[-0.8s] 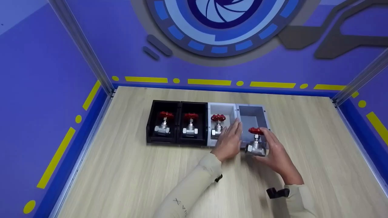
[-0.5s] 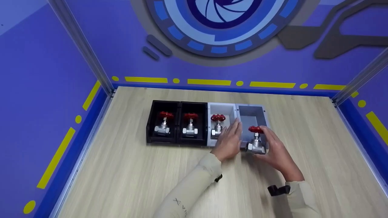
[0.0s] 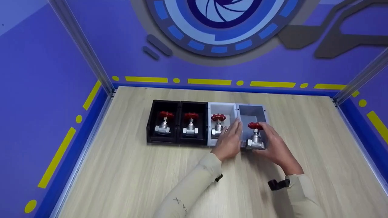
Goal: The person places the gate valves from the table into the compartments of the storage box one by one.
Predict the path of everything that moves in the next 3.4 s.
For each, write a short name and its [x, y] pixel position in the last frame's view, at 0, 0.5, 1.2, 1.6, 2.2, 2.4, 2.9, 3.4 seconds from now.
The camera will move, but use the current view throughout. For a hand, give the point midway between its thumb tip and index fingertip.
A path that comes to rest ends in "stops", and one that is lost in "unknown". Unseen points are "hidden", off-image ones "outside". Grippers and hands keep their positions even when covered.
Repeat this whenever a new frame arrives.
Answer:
silver gate valve with red handwheel: [255, 137] [254, 133] [251, 129] [249, 127] [248, 127] stops
right hand: [258, 139] [256, 134] [254, 131] [253, 128] [252, 128] [251, 128] stops

